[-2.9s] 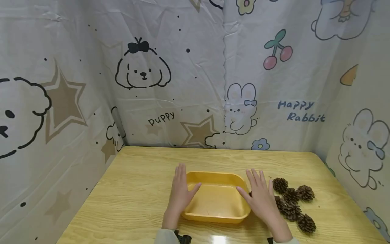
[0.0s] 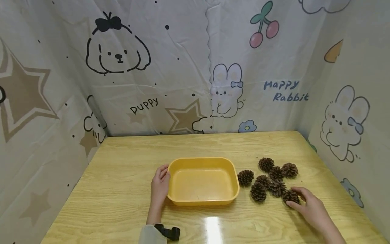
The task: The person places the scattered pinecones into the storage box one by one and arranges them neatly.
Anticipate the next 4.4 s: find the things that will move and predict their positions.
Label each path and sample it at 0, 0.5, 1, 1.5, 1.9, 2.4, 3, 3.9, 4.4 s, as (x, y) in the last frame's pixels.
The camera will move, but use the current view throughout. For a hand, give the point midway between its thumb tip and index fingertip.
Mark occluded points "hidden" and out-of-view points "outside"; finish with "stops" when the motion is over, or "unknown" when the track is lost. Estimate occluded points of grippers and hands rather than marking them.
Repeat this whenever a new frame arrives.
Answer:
small dark brown pinecone: (291, 197) (291, 197) (292, 197) (292, 195) (291, 191) (287, 190) (281, 188) (264, 184) (252, 182)
right hand: (284, 191) (284, 191) (285, 190) (287, 188) (287, 185) (283, 184) (277, 183) (259, 180) (250, 178)

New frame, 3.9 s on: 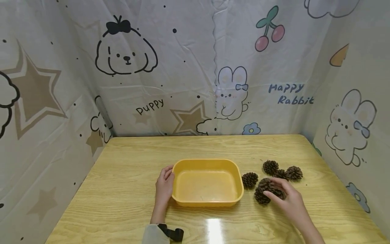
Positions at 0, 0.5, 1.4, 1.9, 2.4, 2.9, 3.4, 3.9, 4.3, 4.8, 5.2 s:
small dark brown pinecone: (269, 186) (257, 183) (234, 179) (225, 177) (218, 176) (210, 174) (203, 174) (196, 175) (192, 176) stops
right hand: (263, 182) (254, 180) (232, 176) (224, 175) (217, 174) (209, 173) (201, 172) (195, 173) (190, 174) (188, 174) (187, 175)

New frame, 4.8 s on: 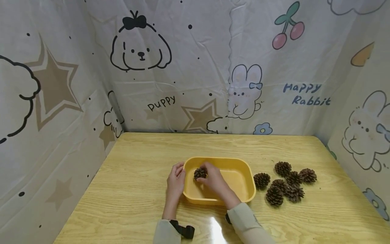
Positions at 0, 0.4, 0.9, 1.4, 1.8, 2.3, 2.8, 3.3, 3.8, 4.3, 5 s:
right hand: (198, 172) (198, 173) (198, 173) (198, 172) (199, 171) (203, 167) (209, 166) (216, 166) (228, 166) (243, 166) (267, 169)

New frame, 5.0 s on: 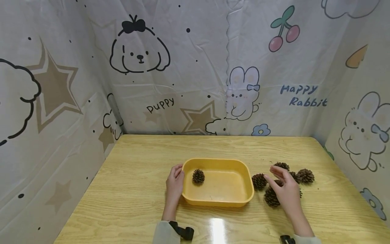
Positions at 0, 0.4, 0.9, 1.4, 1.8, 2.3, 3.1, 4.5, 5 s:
brown pinecone with open scales: (299, 194) (299, 194) (299, 194) (293, 192) (293, 192) (293, 191) (295, 190) (288, 182) (279, 179)
right hand: (265, 170) (280, 174) (293, 181) (291, 186) (290, 186) (291, 186) (295, 184) (288, 178) (279, 176)

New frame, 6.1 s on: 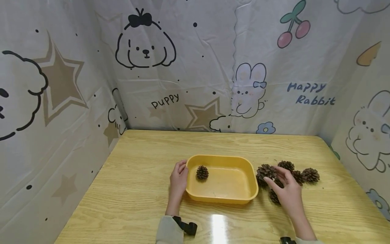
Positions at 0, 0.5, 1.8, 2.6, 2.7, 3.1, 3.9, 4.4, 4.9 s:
brown pinecone with open scales: (266, 174) (254, 171) (235, 167) (225, 167) (224, 168) (219, 170) (216, 173) (212, 173) (210, 172)
right hand: (266, 169) (253, 169) (234, 165) (225, 165) (224, 166) (219, 169) (214, 170) (211, 169) (209, 169)

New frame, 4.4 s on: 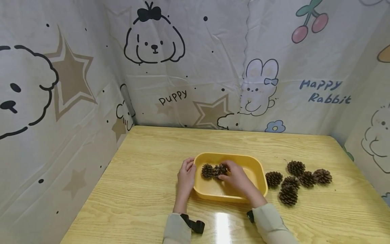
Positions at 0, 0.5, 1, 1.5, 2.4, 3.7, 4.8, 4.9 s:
right hand: (219, 168) (217, 167) (218, 166) (224, 163) (258, 161) (315, 164) (321, 170) (321, 170)

